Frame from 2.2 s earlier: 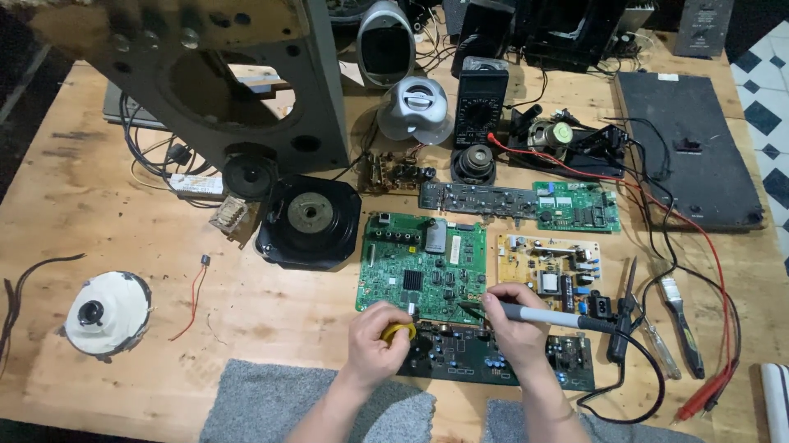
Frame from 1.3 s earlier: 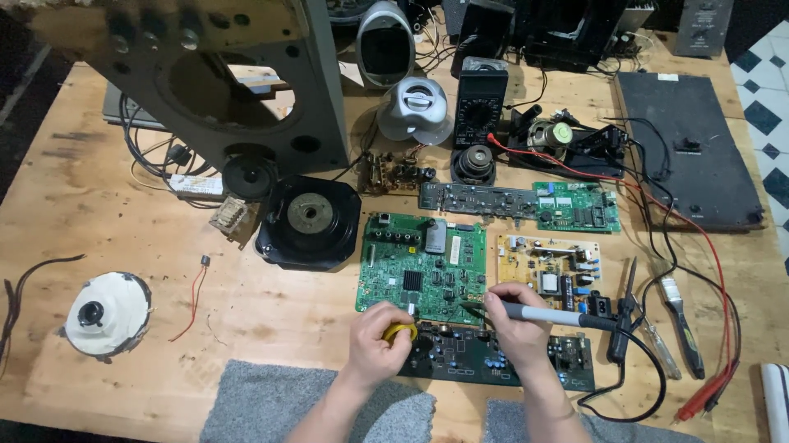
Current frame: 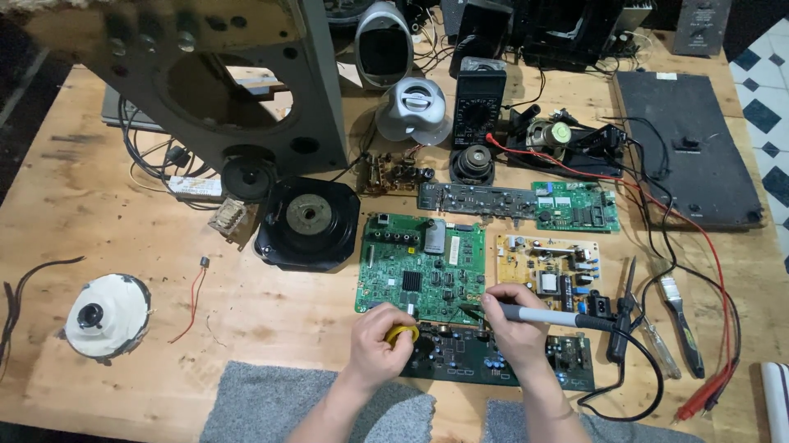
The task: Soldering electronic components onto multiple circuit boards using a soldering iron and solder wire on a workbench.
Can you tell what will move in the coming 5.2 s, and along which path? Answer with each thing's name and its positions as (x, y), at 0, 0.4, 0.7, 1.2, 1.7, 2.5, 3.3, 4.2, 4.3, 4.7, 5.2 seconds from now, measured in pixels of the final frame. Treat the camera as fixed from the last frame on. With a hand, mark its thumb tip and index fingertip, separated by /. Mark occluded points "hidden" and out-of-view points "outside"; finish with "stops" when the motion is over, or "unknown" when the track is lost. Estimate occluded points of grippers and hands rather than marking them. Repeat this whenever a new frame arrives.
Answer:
yellow solder wire spool: (403, 332) (402, 332) (401, 331) (402, 332) (402, 332) (403, 332) (398, 332) (392, 331) stops

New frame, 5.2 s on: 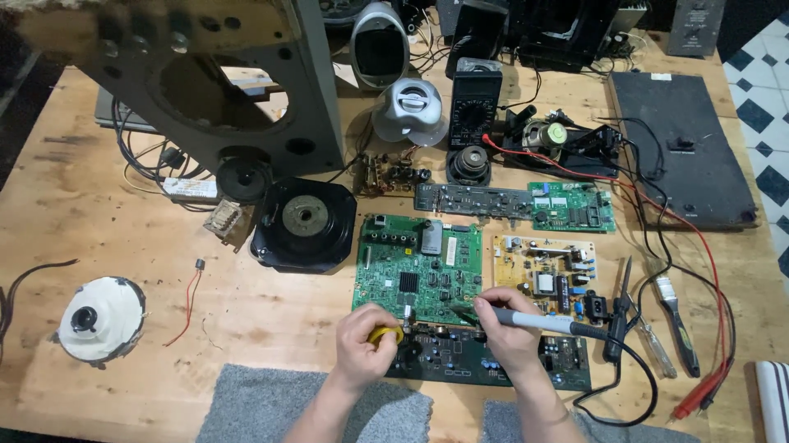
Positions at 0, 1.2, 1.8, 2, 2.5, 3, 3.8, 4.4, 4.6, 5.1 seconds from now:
grey and white soldering iron: (525, 319) (522, 320) (519, 321) (517, 321) (533, 317) (527, 318) (524, 319) (533, 325) (545, 330) (562, 327)
yellow solder wire spool: (387, 333) (389, 336) (383, 333) (383, 332) (395, 334) (394, 332) (393, 335) (393, 331) (400, 324) (409, 322)
left hand: (388, 330)/(396, 331) (391, 334)/(398, 335) (384, 330)/(391, 333) (383, 330)/(392, 332) (398, 331)/(405, 331) (397, 328)/(404, 330) (394, 333)/(402, 333) (394, 327)/(399, 327) (401, 318)/(407, 321) (413, 317)/(419, 319)
right hand: (478, 300)/(477, 298) (474, 302)/(475, 301) (471, 304)/(473, 303) (470, 304)/(471, 303) (484, 298)/(484, 298) (479, 299)/(479, 300) (477, 300)/(478, 300) (483, 309)/(479, 302) (498, 313)/(495, 306) (493, 310)/(510, 311)

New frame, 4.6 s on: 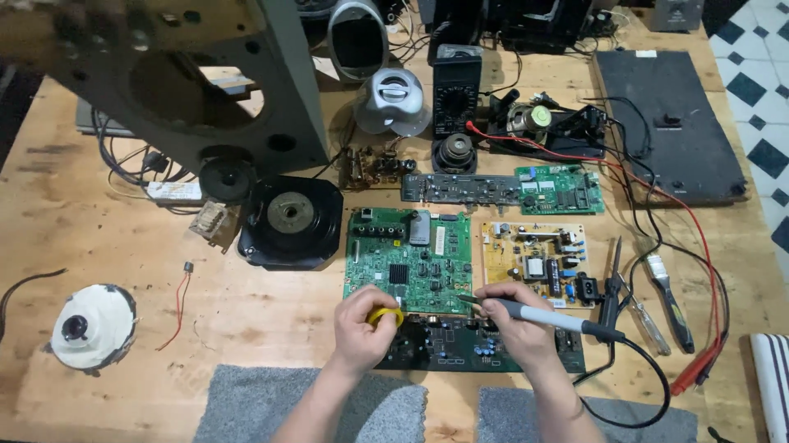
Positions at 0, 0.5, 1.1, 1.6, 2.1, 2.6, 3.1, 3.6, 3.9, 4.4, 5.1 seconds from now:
grey and white soldering iron: (533, 314) (550, 310) (536, 320) (538, 322) (545, 320) (542, 320) (542, 322) (531, 325) (530, 324) (527, 326) (549, 315)
left hand: (389, 310)/(396, 312) (402, 308)/(408, 310) (403, 309)/(409, 312) (404, 308)/(410, 312) (404, 310)/(412, 312) (397, 309)/(405, 312) (397, 310)/(405, 315) (390, 312)/(400, 315) (392, 312)/(400, 315) (387, 311)/(396, 314) (400, 315)/(408, 317)
right hand: (485, 300)/(483, 293) (482, 297)/(499, 297) (476, 297)/(488, 302) (483, 296)/(491, 302) (484, 296)/(493, 301) (484, 300)/(492, 300) (484, 301)/(493, 303) (473, 307)/(480, 308) (472, 308)/(479, 308) (467, 308)/(476, 308) (490, 297)/(498, 299)

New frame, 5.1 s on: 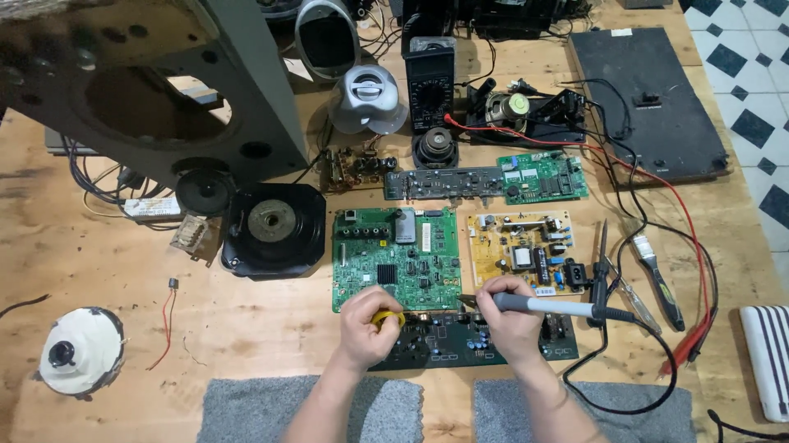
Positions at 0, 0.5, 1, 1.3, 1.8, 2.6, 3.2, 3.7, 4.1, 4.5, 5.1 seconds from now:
grey and white soldering iron: (540, 304) (536, 288) (510, 330) (501, 321) (549, 305) (530, 307) (525, 307) (519, 306) (516, 307) stops
yellow solder wire spool: (390, 317) (389, 317) (389, 318) (390, 317) (392, 313) (399, 306) (399, 306) (398, 307) (399, 305) (400, 304) (395, 309)
left hand: (391, 316)/(399, 317) (391, 316)/(400, 317) (389, 316)/(399, 317) (390, 316)/(401, 317) (400, 309)/(404, 311) (402, 299)/(407, 295) (401, 303)/(407, 299) (399, 305)/(405, 300) (400, 303)/(407, 298) (401, 302)/(408, 296) (398, 305)/(405, 302)
right hand: (480, 290)/(488, 291) (479, 283)/(492, 268) (458, 306)/(463, 305) (455, 305)/(459, 300) (478, 284)/(495, 284) (473, 283)/(482, 283) (472, 285)/(474, 281) (467, 287)/(470, 280) stops

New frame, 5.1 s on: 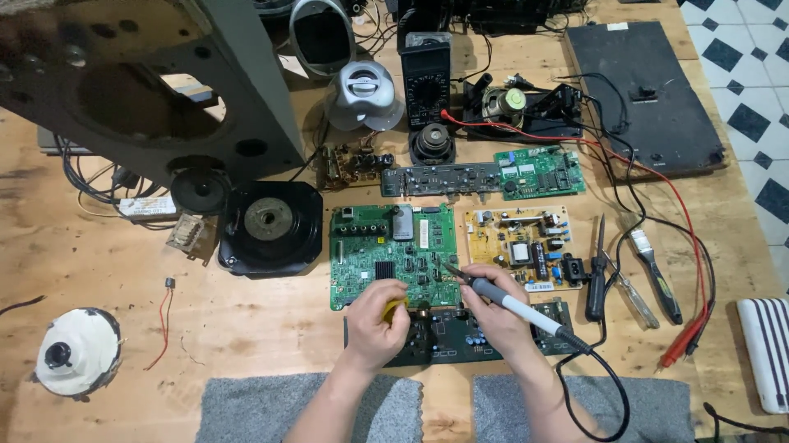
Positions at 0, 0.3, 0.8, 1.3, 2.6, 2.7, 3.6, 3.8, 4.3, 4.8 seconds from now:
grey and white soldering iron: (510, 303) (509, 303) (506, 305) (504, 307) (527, 302) stops
right hand: (463, 287)/(465, 273) (463, 287)/(464, 273) (460, 287)/(463, 271) (458, 289)/(461, 271) (473, 289)/(478, 285) stops

